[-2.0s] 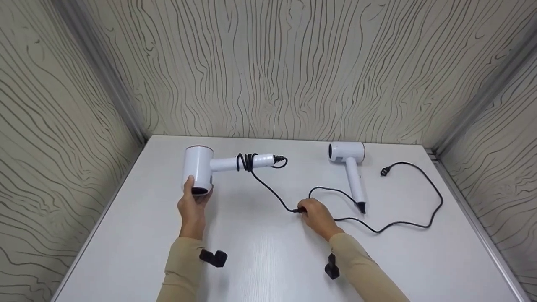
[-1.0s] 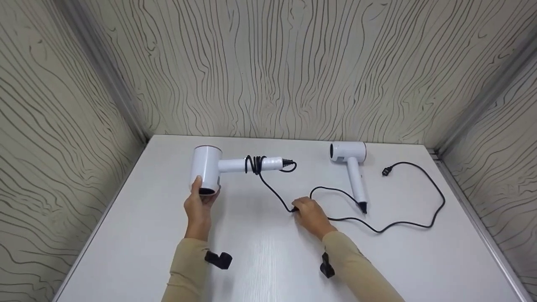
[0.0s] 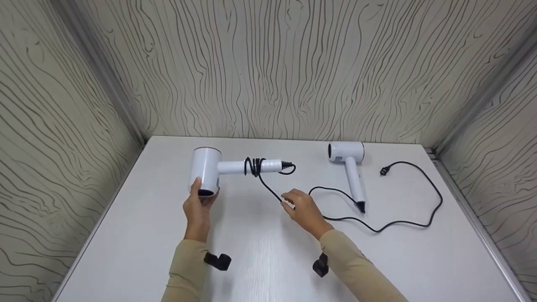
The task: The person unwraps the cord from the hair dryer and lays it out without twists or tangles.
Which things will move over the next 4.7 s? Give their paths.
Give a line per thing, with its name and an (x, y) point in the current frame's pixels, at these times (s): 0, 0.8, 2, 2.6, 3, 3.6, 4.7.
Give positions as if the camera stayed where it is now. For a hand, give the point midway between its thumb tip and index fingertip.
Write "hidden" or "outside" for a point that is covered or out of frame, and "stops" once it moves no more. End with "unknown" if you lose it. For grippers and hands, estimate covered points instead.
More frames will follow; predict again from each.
white hair dryer: (227, 168) (227, 169) (226, 176) (231, 178) (230, 176) (226, 169) (225, 166)
black power cord: (272, 191) (270, 191) (273, 176) (277, 173) (278, 173) (277, 185) (275, 191)
right hand: (288, 208) (287, 209) (301, 195) (309, 190) (311, 192) (309, 206) (303, 215)

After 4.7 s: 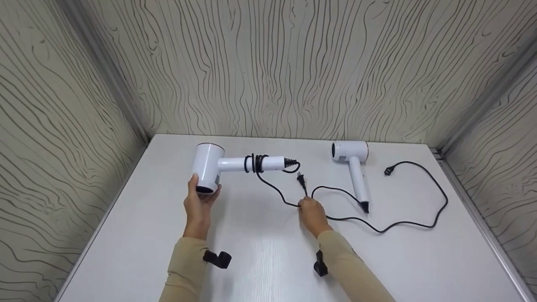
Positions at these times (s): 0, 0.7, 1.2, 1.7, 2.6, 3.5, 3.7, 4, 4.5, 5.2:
black power cord: (278, 190) (279, 195) (279, 196) (279, 197) (278, 195) (285, 186) (286, 186) (287, 184) (290, 181) (292, 187)
right hand: (306, 215) (301, 213) (298, 208) (293, 203) (286, 208) (295, 199) (297, 198) (299, 196) stops

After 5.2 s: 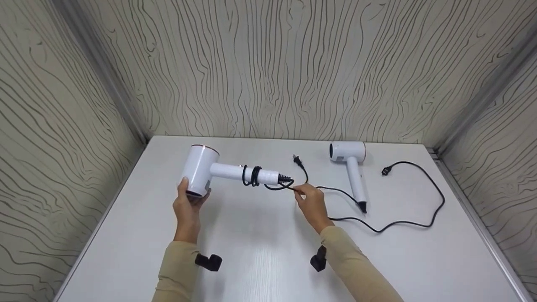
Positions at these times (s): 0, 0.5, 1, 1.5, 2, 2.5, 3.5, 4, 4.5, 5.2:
white hair dryer: (221, 170) (222, 168) (222, 167) (225, 166) (227, 167) (228, 168) (233, 168) (233, 169) (233, 168) (231, 172)
black power cord: (290, 188) (287, 193) (287, 196) (287, 200) (289, 200) (291, 199) (290, 195) (289, 194) (290, 193) (292, 189)
left hand: (196, 185) (197, 183) (198, 183) (200, 183) (203, 185) (206, 186) stops
right hand: (300, 198) (298, 202) (298, 206) (299, 211) (299, 211) (301, 212) (295, 203) (294, 202) (295, 202) (300, 198)

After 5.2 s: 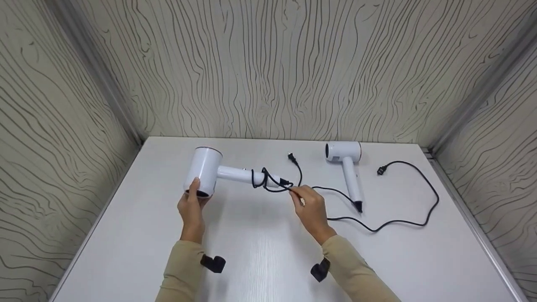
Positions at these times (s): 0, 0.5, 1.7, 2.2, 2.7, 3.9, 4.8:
white hair dryer: (227, 173) (227, 175) (222, 171) (219, 167) (218, 164) (219, 164) (225, 168)
black power cord: (288, 189) (289, 186) (288, 192) (276, 202) (271, 212) (277, 214) (282, 216)
left hand: (203, 188) (203, 187) (195, 183) (192, 182) (192, 180) (194, 181) (201, 184)
right hand: (297, 198) (299, 195) (297, 198) (290, 207) (279, 222) (285, 227) (287, 222)

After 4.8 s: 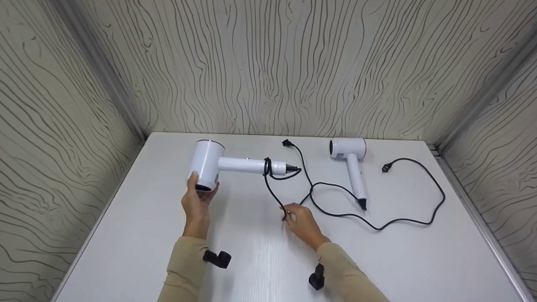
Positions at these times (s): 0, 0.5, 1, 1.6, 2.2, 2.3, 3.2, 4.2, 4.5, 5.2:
white hair dryer: (228, 164) (228, 164) (228, 166) (228, 165) (227, 166) (227, 166) (225, 168) (226, 171) (226, 173) (225, 179)
black power cord: (285, 213) (285, 214) (285, 214) (284, 210) (283, 206) (283, 207) (284, 202) (288, 192) (291, 187) (292, 183)
right hand: (290, 219) (294, 208) (291, 204) (282, 203) (281, 207) (281, 207) (284, 206) (289, 198) (293, 192) (297, 190)

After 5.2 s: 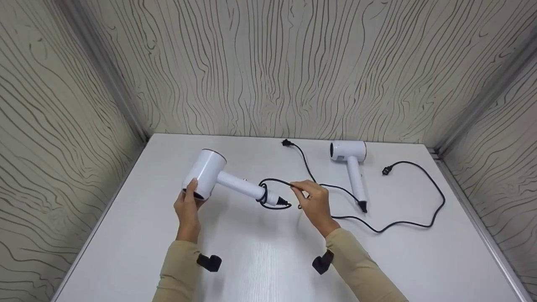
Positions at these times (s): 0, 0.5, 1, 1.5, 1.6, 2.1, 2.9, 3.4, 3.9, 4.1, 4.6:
white hair dryer: (227, 180) (226, 180) (224, 178) (222, 173) (222, 171) (222, 167) stops
black power cord: (293, 185) (292, 188) (291, 195) (286, 199) (285, 199) (280, 207) (277, 219) stops
right hand: (298, 192) (297, 194) (293, 199) (288, 205) (288, 206) (284, 214) (281, 226) (281, 225) (282, 227) (281, 227) (275, 218)

